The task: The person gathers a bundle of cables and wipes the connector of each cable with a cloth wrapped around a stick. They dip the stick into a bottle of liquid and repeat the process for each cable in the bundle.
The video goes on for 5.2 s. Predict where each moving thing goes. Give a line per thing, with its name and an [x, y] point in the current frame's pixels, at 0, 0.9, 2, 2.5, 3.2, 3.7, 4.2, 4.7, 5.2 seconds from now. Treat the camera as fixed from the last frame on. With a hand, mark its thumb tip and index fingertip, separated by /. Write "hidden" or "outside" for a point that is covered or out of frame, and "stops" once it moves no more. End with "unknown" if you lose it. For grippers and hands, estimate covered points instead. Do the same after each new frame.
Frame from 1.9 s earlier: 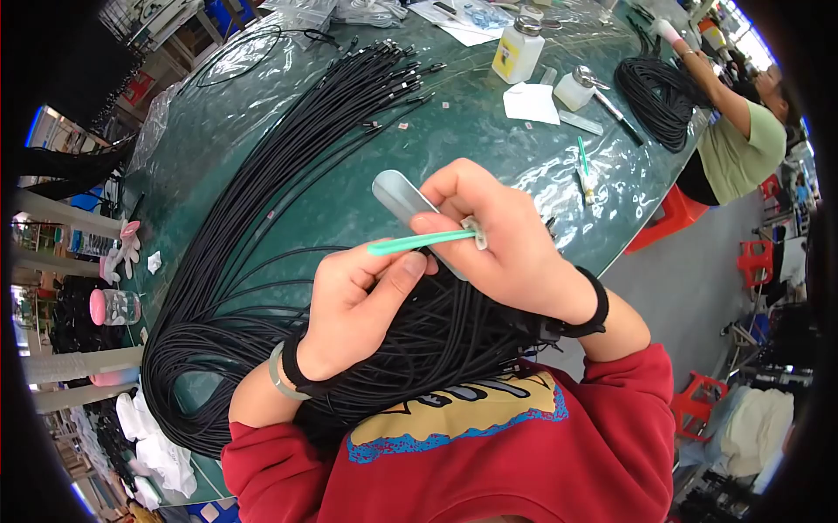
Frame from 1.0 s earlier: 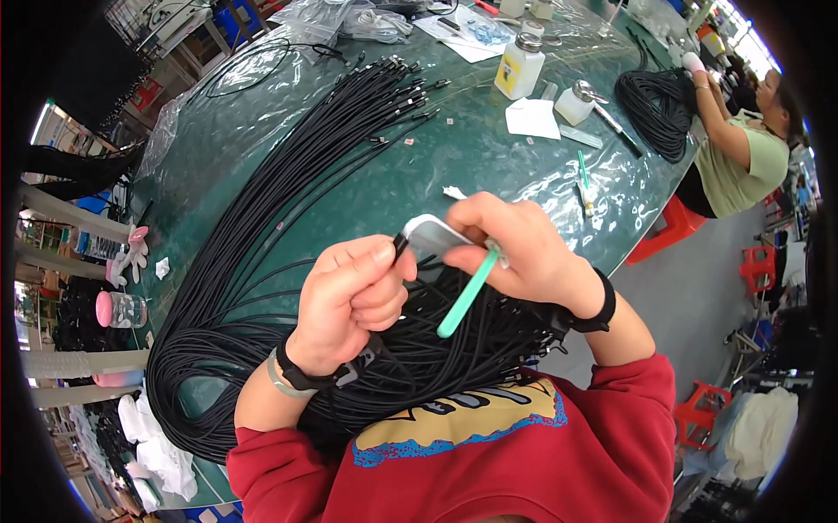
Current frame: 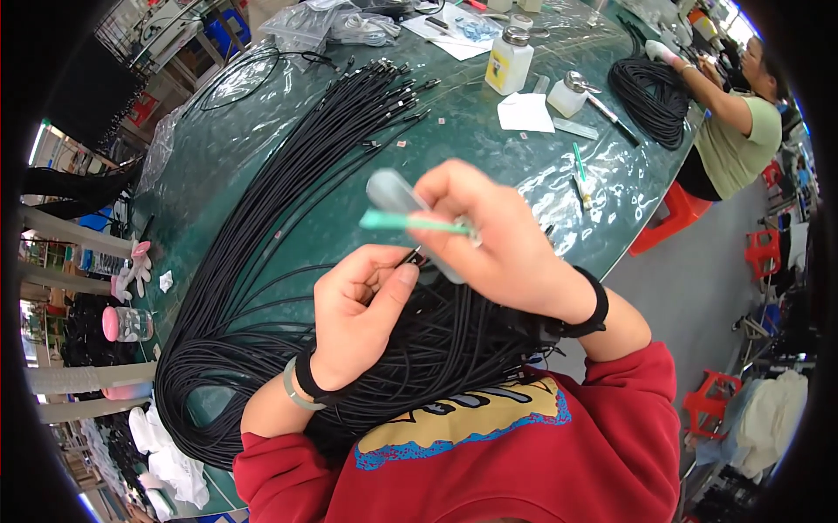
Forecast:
green stick: [416, 224] [496, 121] [519, 116] [515, 129] [508, 127] [530, 104] [258, 128] [305, 61] [316, 5]
flat gray file: [416, 224] [491, 161] stops
bundle of black cables: hidden hidden hidden [293, 197] [285, 195] [207, 183] [273, 263] [238, 211] [305, 211]
left hand: [410, 272]/[415, 257] [253, 231]/[246, 210] [281, 221]/[273, 201] [285, 213]/[283, 203] [300, 200]/[291, 207] [216, 182]/[227, 196] [292, 283]/[303, 278] [257, 217]/[281, 214] [322, 228]/[359, 234]
right hand: [413, 212]/[419, 193] [506, 130]/[509, 130] [507, 132]/[500, 139] [507, 141]/[497, 149] [509, 139]/[502, 148] [516, 111]/[496, 114] [228, 226]/[239, 206] [273, 126]/[287, 132] [269, 56]/[272, 60]

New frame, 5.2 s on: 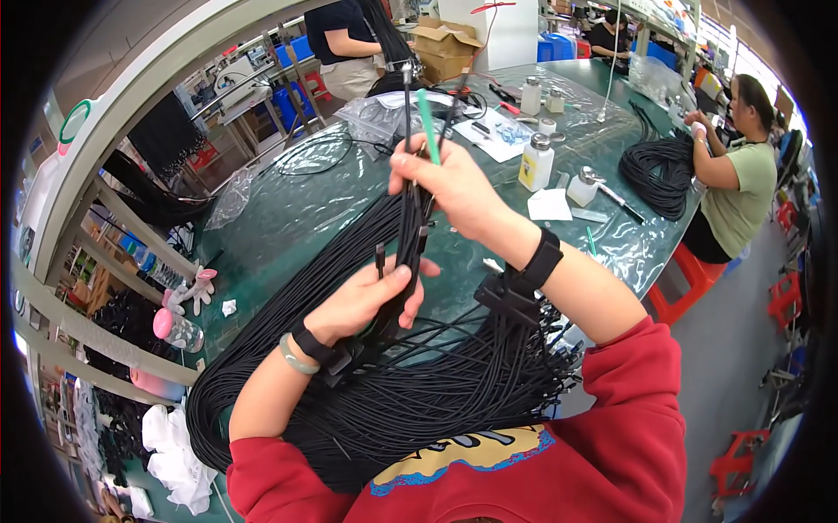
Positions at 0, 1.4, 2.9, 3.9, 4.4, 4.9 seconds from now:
green stick: [428, 128] [407, 189] [423, 261] [389, 148] [388, 179] [369, 219]
bundle of black cables: [406, 255] [423, 250] [434, 286] [444, 247] [431, 258] [443, 278]
left hand: [415, 269]/[433, 281] [449, 234]/[461, 241] [479, 261]/[477, 268] [473, 247]/[474, 274] [463, 248]/[471, 264] [481, 262]/[486, 271]
right hand: [401, 154]/[397, 156] [405, 190]/[402, 193] [450, 241]/[453, 228] [390, 170]/[394, 184] [385, 195]/[390, 223] [374, 231]/[390, 236]

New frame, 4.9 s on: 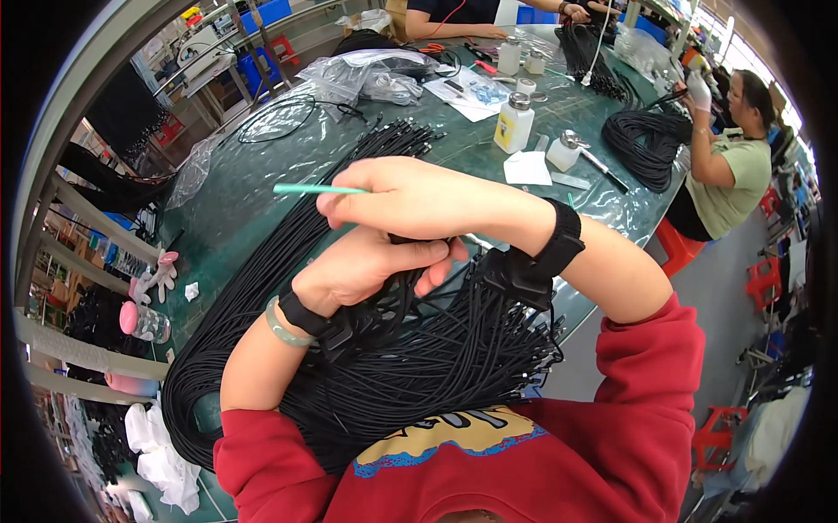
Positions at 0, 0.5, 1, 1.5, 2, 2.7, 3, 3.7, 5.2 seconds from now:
green stick: [321, 190] [352, 179] [365, 163] [425, 114] [440, 175] [438, 185] [435, 188] [424, 188] [440, 201]
bundle of black cables: [409, 255] [385, 247] [392, 259] [370, 218] [361, 228] [350, 220] [343, 218] [342, 218] [333, 226]
left hand: [453, 236]/[459, 246] [429, 241]/[442, 250] [420, 290]/[432, 305] [409, 224]/[437, 226] [358, 193]/[382, 185] [389, 216]/[392, 201] [385, 213]/[387, 201] [374, 203]/[384, 200] [361, 196]/[366, 203]
right hand: [325, 204]/[347, 207] [351, 211]/[381, 213] [344, 207]/[364, 237] [396, 135]/[403, 158] [398, 213]/[397, 227] [399, 221]/[392, 246] [400, 229]/[394, 253] [386, 235]/[393, 234] [389, 253]/[383, 259]

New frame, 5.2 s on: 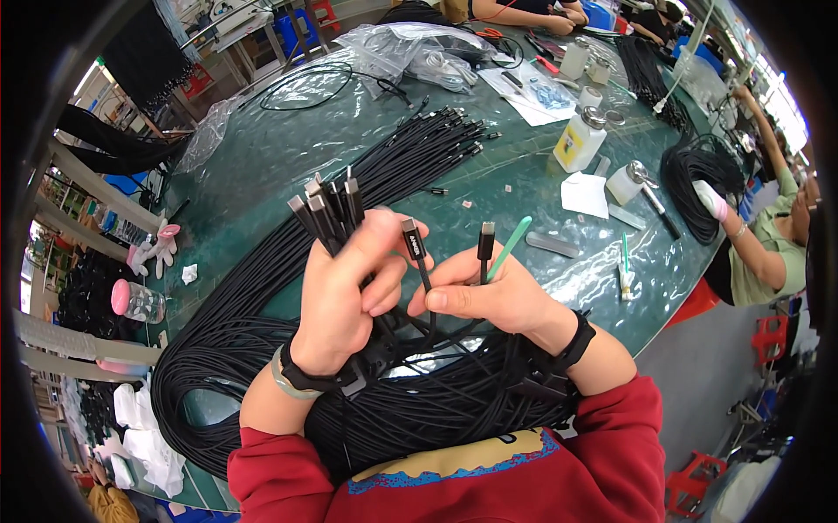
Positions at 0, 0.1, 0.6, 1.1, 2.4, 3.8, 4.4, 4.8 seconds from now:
green stick: [508, 248] [508, 246] [502, 248] [509, 229] [516, 273] [520, 228] [521, 248] [515, 244]
bundle of black cables: [360, 261] [368, 262] [367, 263] [389, 261] [369, 260] [409, 272] [397, 278] [399, 279]
left hand: [406, 231]/[409, 235] [430, 249]/[421, 236] [425, 257]/[419, 237] [404, 210]/[439, 202] [428, 257]/[425, 239] [417, 221]/[446, 211] [435, 265]/[417, 235] [429, 257]/[424, 225]
right hand: [431, 308]/[420, 309] [428, 300]/[422, 305] [423, 304]/[453, 299] [428, 266]/[429, 263] [429, 312]/[416, 305] [434, 265]/[432, 264] [432, 288]/[419, 279] [428, 296]/[442, 286]

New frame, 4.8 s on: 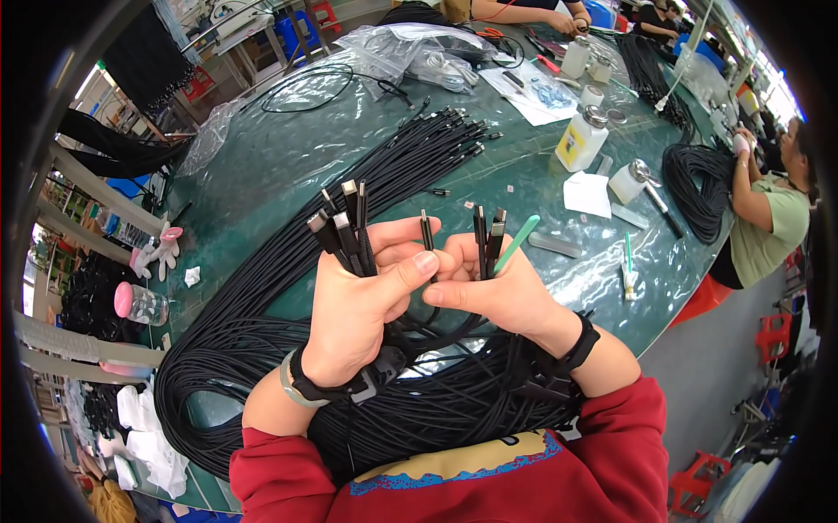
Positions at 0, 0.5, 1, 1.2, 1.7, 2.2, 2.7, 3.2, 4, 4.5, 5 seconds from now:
green stick: [516, 245] [497, 241] [511, 237] [510, 246] [523, 260] [524, 241] [517, 242] [526, 237] [526, 247] [519, 243] [541, 232]
bundle of black cables: [399, 281] [402, 279] [418, 286] [431, 280] [412, 287] [417, 287] [439, 278] [456, 284] [452, 279] [457, 272] [472, 276]
left hand: [429, 259]/[425, 227] [424, 249]/[432, 226] [392, 210]/[442, 220] [419, 220]/[456, 222] [429, 249]/[417, 212] [421, 247]/[414, 230] [426, 227]/[460, 215] [399, 221]/[419, 208] [432, 260]/[426, 239] [400, 224]/[435, 229] [376, 208]/[410, 195]
right hand: [429, 298]/[443, 288] [425, 296]/[446, 283] [429, 282]/[435, 267] [430, 271]/[430, 269] [429, 292]/[431, 288] [431, 283]/[444, 281] [431, 273]/[429, 269] [442, 269]/[439, 264] [430, 301]/[438, 285] [430, 288]/[436, 263] [445, 264]/[439, 260]

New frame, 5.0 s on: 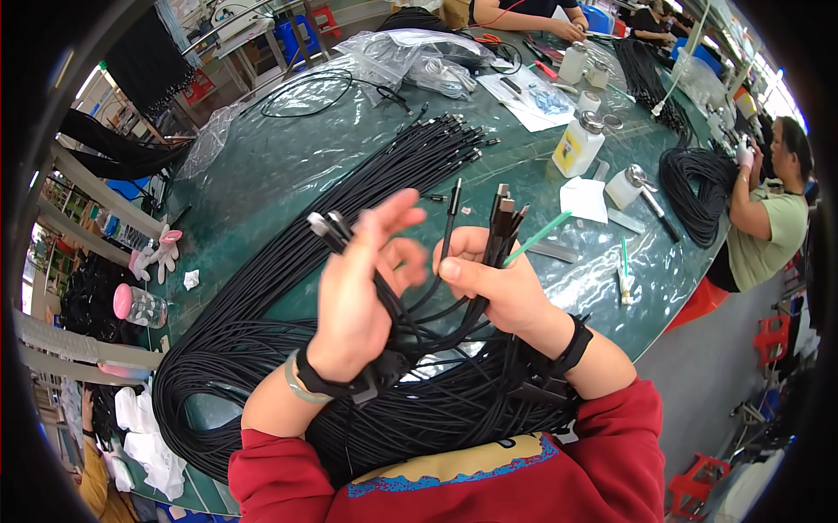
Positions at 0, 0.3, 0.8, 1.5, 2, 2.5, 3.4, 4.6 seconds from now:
green stick: [537, 238] [533, 247] [528, 265] [517, 249] [497, 258] [517, 242] [514, 252] [517, 253]
left hand: [375, 215]/[408, 202] [429, 265]/[430, 252] [438, 266]/[408, 280] [425, 259]/[427, 241] [423, 234]/[458, 226] [425, 251]/[421, 230] [424, 259]/[430, 230] [426, 250]/[417, 219]
right hand: [442, 270]/[436, 266] [448, 300]/[427, 295] [433, 300]/[419, 295] [429, 306]/[440, 281] [420, 280]/[419, 258] [429, 277]/[429, 271] [424, 306]/[450, 283] [426, 288]/[429, 278]

